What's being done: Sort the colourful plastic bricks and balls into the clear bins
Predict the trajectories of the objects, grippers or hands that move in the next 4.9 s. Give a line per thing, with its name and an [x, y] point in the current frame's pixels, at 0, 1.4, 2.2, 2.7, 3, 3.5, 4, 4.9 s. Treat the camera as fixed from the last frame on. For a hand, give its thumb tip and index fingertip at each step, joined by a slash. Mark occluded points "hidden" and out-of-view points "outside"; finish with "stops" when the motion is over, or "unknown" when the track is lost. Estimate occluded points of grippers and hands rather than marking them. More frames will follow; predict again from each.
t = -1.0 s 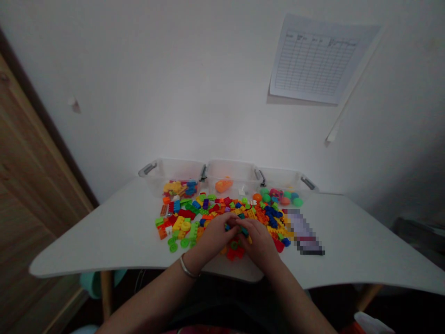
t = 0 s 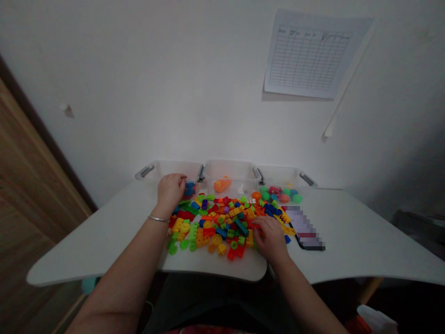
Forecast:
long teal brick: [241, 226] [241, 226] [241, 224] [250, 219] [258, 190] [249, 177] [236, 189] [236, 189]
left hand: [184, 181]/[186, 181] [232, 245]/[235, 231] [229, 241]/[229, 224] [221, 235]/[220, 226] [219, 233]/[218, 224] stops
right hand: [256, 229]/[251, 225] [247, 233]/[249, 229] [249, 230]/[249, 226] [257, 225]/[257, 220] [265, 199]/[265, 194] [254, 181]/[252, 175] [249, 190]/[247, 181] [277, 211]/[276, 205]

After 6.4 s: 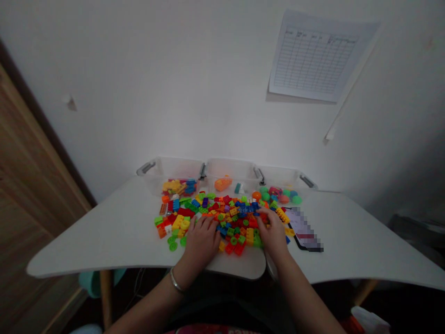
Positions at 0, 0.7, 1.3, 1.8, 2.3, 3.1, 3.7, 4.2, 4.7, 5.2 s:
dark blue shaped brick: [248, 209] [236, 223] [229, 225] [215, 190] [187, 161] [194, 177] hidden hidden hidden hidden
left hand: [218, 230]/[219, 223] [227, 235]/[232, 222] [225, 230]/[225, 222] [207, 195]/[207, 188] [181, 167]/[183, 167] [187, 176]/[186, 173] [198, 182]/[190, 172] [225, 233]/[227, 218] [228, 236]/[231, 226] [229, 235]/[232, 234]
right hand: [258, 217]/[256, 214] [245, 228]/[243, 229] stops

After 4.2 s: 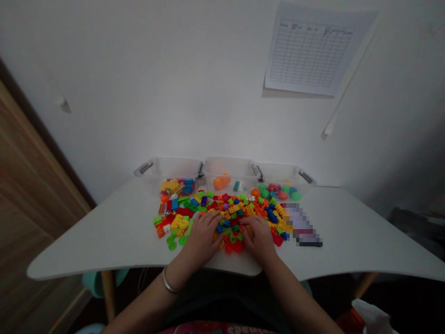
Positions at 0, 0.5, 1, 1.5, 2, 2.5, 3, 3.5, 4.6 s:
left hand: [222, 232]/[224, 217] [226, 235]/[228, 224] [227, 234]/[230, 232] [227, 235]/[225, 229] [226, 235]/[228, 226] [227, 233]/[231, 229] [228, 227]/[229, 223] [231, 229]/[235, 223] [227, 229]/[228, 222]

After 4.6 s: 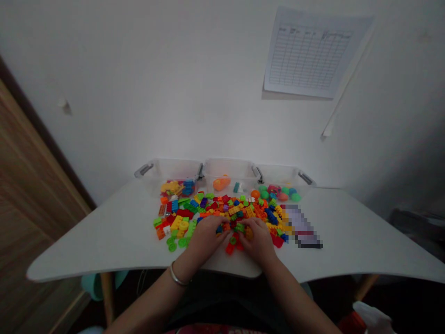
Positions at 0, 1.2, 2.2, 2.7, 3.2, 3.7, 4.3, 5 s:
small light green brick: [240, 227] [251, 174] hidden hidden hidden hidden hidden hidden
small orange brick: hidden hidden [220, 219] [239, 216] [239, 217] [250, 177] [245, 175] hidden
left hand: [227, 230]/[228, 223] [220, 231]/[222, 221] [222, 224]/[219, 211] [224, 238]/[224, 219] [224, 239]/[220, 220] [221, 240]/[220, 227] [219, 239]/[221, 230] [219, 235]/[220, 233]
right hand: [242, 232]/[240, 224] [254, 177]/[253, 173] [227, 227]/[219, 220] [239, 220]/[237, 214] [240, 218]/[239, 213] [250, 180]/[250, 175] [246, 177]/[246, 173] [234, 198]/[233, 183]

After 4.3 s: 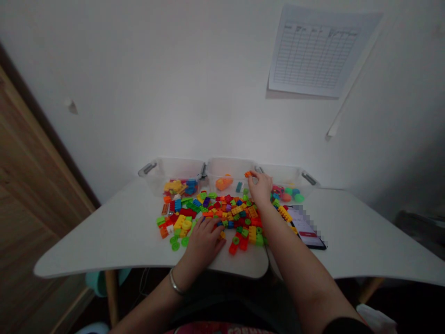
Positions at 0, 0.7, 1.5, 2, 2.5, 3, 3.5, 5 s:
round yellow brick: [222, 235] [222, 233] [222, 231] [223, 229] [270, 193] [280, 179] hidden hidden
right hand: [250, 177]/[250, 173] [238, 197]/[237, 183] [226, 235]/[222, 225] [228, 234]/[226, 229] [268, 197]/[272, 195] [281, 182]/[283, 181] [280, 184]/[279, 185] [259, 197]/[257, 190]

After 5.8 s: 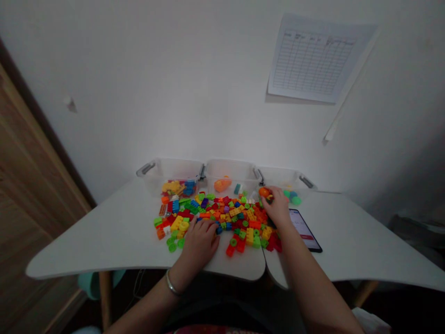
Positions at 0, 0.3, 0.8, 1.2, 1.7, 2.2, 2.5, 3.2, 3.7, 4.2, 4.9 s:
orange ball: [264, 192] [284, 182] [284, 189] [284, 194] [284, 200] stops
white brick: hidden [253, 197] [253, 197] [253, 197] [253, 197] [253, 197] [251, 199] [251, 191] [258, 176] [244, 189] [244, 189]
right hand: [264, 197]/[264, 189] [281, 185]/[290, 177] [279, 186]/[285, 178] [281, 187]/[282, 180] [253, 202]/[251, 196] [252, 203]/[251, 200] [254, 201]/[252, 199] [254, 190]/[255, 190] [260, 176]/[262, 177] [259, 179]/[261, 178] [251, 215]/[252, 208]

